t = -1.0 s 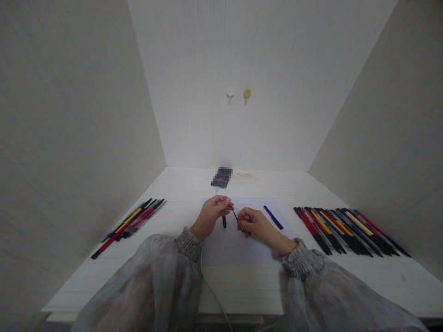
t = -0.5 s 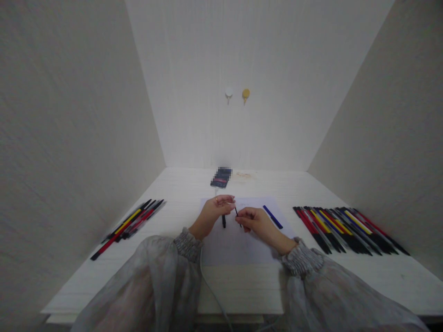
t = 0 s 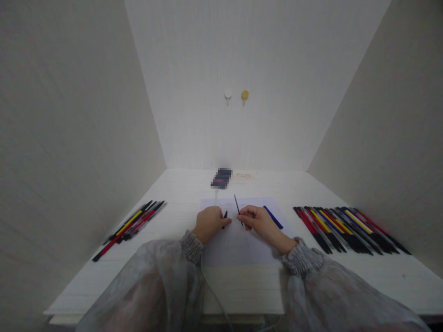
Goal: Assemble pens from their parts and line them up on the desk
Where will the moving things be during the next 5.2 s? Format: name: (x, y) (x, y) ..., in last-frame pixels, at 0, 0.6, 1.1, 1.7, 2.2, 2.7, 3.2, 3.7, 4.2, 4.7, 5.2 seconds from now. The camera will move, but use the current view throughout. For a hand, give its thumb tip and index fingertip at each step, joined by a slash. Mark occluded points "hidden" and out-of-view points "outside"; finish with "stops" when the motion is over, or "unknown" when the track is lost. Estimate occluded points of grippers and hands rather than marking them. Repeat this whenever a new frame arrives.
blue pen barrel: (273, 217) (273, 217) (273, 217) hidden hidden hidden hidden hidden hidden hidden (267, 210)
black pen grip section: (225, 217) (222, 195) (225, 197) (236, 210) (237, 213) (235, 212) (229, 207) (227, 210) (228, 210) (227, 210) (224, 207)
thin ink refill: (238, 208) (235, 214) (237, 215) (244, 209) (243, 203) (239, 199) (235, 197) (231, 199) (230, 200) (229, 200) (224, 197)
left hand: (231, 219)/(221, 221) (219, 191)/(221, 193) (223, 193)/(226, 196) (237, 213)/(237, 210) (243, 218)/(241, 214) (241, 213)/(238, 211) (233, 209)/(235, 205) (239, 213)/(238, 211) (241, 211)/(243, 206) (242, 213)/(241, 212) (238, 209)/(236, 209)
right hand: (237, 217)/(240, 218) (237, 223)/(238, 224) (238, 221)/(237, 223) (248, 207)/(249, 199) (257, 200)/(256, 189) (261, 212)/(263, 214) (265, 216)/(262, 217) (251, 209)/(252, 208) (246, 211)/(244, 203) (243, 214)/(245, 206) (269, 212)/(272, 213)

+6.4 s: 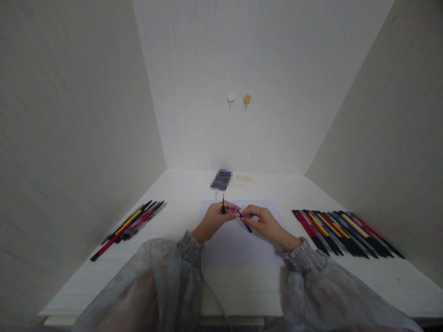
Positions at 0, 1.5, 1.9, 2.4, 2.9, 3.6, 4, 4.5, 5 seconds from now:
blue pen barrel: (245, 221) (252, 208) (245, 212) (243, 216) (242, 216) (241, 219) (241, 217) (241, 216) (242, 210)
black pen grip section: (224, 209) hidden (225, 210) (227, 214) (229, 214) (231, 215) (228, 213) (228, 212) (227, 205)
thin ink refill: (224, 200) (230, 205) (231, 211) hidden hidden hidden hidden hidden hidden
left hand: (239, 214)/(239, 210) (228, 205)/(227, 208) (230, 213)/(233, 206) (231, 216)/(233, 215) (233, 217)/(235, 216) (231, 217)/(237, 215) (229, 215)/(232, 209) (230, 215)/(231, 209) (233, 212)/(229, 200)
right hand: (243, 219)/(243, 220) (248, 210)/(246, 208) (244, 215)/(240, 213) (243, 217)/(239, 216) (244, 217)/(239, 219) (242, 221)/(241, 222) (242, 221)/(241, 216) (242, 219)/(242, 218) (245, 215)/(245, 215)

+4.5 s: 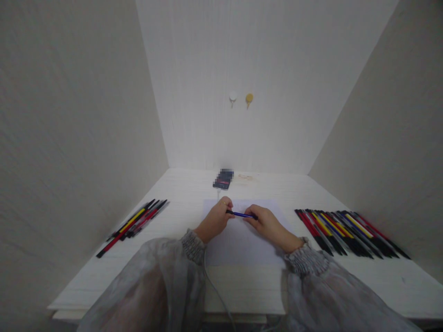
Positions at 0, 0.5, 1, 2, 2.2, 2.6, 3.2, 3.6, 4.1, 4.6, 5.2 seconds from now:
blue pen barrel: (244, 215) (244, 210) (242, 211) (242, 208) (244, 209) (242, 210) (241, 209) (241, 210) (246, 214) (252, 200) (279, 211)
black pen grip section: (230, 211) (230, 204) (230, 204) (229, 202) (228, 202) (229, 204) (228, 202) (229, 204) (231, 206) (238, 205) (268, 221)
left hand: (232, 215)/(233, 208) (235, 211)/(231, 200) (226, 197)/(225, 203) (224, 196)/(223, 201) (223, 195)/(222, 201) (224, 196)/(223, 201) (224, 196)/(223, 201) (225, 198)/(223, 204) (228, 201)/(226, 203) (235, 208)/(234, 208) (232, 214)/(232, 215)
right hand: (245, 218)/(245, 218) (247, 214)/(247, 214) (245, 216)/(244, 216) (248, 212)/(247, 215) (246, 214)/(247, 211) (249, 210)/(247, 215) (248, 212)/(247, 216) (247, 214)/(246, 218) (249, 214)/(249, 222) (265, 195)/(264, 195) (293, 191)/(289, 191)

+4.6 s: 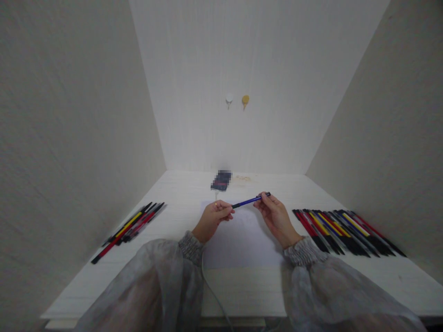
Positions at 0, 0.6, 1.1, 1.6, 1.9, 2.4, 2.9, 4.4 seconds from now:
blue pen barrel: (251, 200) (277, 212) (278, 211) (265, 199) (257, 212) (259, 215) (260, 215) (275, 203)
black pen grip section: (236, 206) (266, 222) (267, 221) (248, 201) (241, 215) (245, 216) (246, 219) (270, 221)
left hand: (233, 209)/(232, 209) (231, 215)/(231, 216) (236, 229)/(230, 213) stops
right hand: (263, 196)/(262, 196) (291, 191)/(286, 191) (293, 189)/(287, 192) (276, 188)/(263, 198) (251, 207)/(249, 211) (246, 213)/(248, 218) (247, 215)/(250, 221) (280, 188)/(271, 194)

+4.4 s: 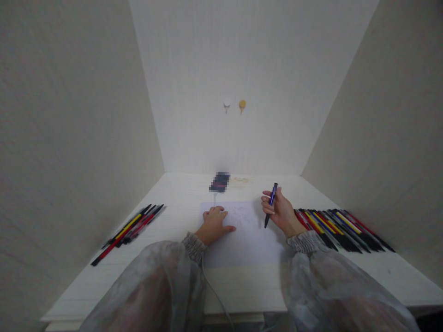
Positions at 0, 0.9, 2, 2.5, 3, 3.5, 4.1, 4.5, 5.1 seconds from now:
blue pen barrel: (271, 203) (285, 214) hidden (297, 224) stops
left hand: (236, 229)/(229, 214) (230, 231)/(226, 218) (233, 230)/(228, 217) (195, 211)/(197, 206) (166, 212)/(161, 211) (193, 191)/(194, 191) (216, 198)/(215, 197) (217, 199)/(216, 200) (218, 200)/(216, 203)
right hand: (276, 189)/(268, 194) (294, 218)/(292, 218) (271, 202)/(277, 209) (238, 211)/(243, 220) (236, 214)/(241, 224) (235, 212)/(239, 222) (250, 196)/(247, 207) (248, 207)/(247, 208) (245, 212)/(248, 209)

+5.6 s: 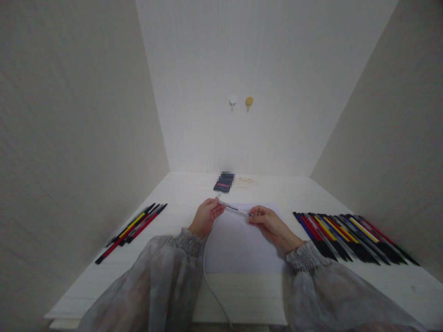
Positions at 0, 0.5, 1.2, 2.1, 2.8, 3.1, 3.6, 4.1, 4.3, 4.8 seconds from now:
clear pen barrel: (245, 214) (244, 210) (254, 205) (271, 208) (273, 212) stops
thin ink refill: (232, 207) (231, 205) (226, 204) (229, 210) (237, 213) (239, 217) (244, 213) (243, 220) (240, 226) (247, 224)
left hand: (220, 198)/(218, 202) (217, 197)/(217, 200) (213, 197)/(212, 202) (217, 199)/(215, 204) (224, 200)/(223, 205) (223, 199)/(221, 205) (233, 215)/(228, 213) (233, 209)/(230, 213) (234, 207)/(231, 216) (235, 223)/(231, 225)
right hand: (249, 216)/(252, 212) (251, 213)/(252, 209) (263, 205)/(263, 205) (277, 204)/(276, 204) (251, 209)/(250, 219) (244, 222)/(245, 228) (249, 218)/(251, 223) (243, 220)/(244, 228) (239, 224)/(240, 231) (247, 224)/(250, 228)

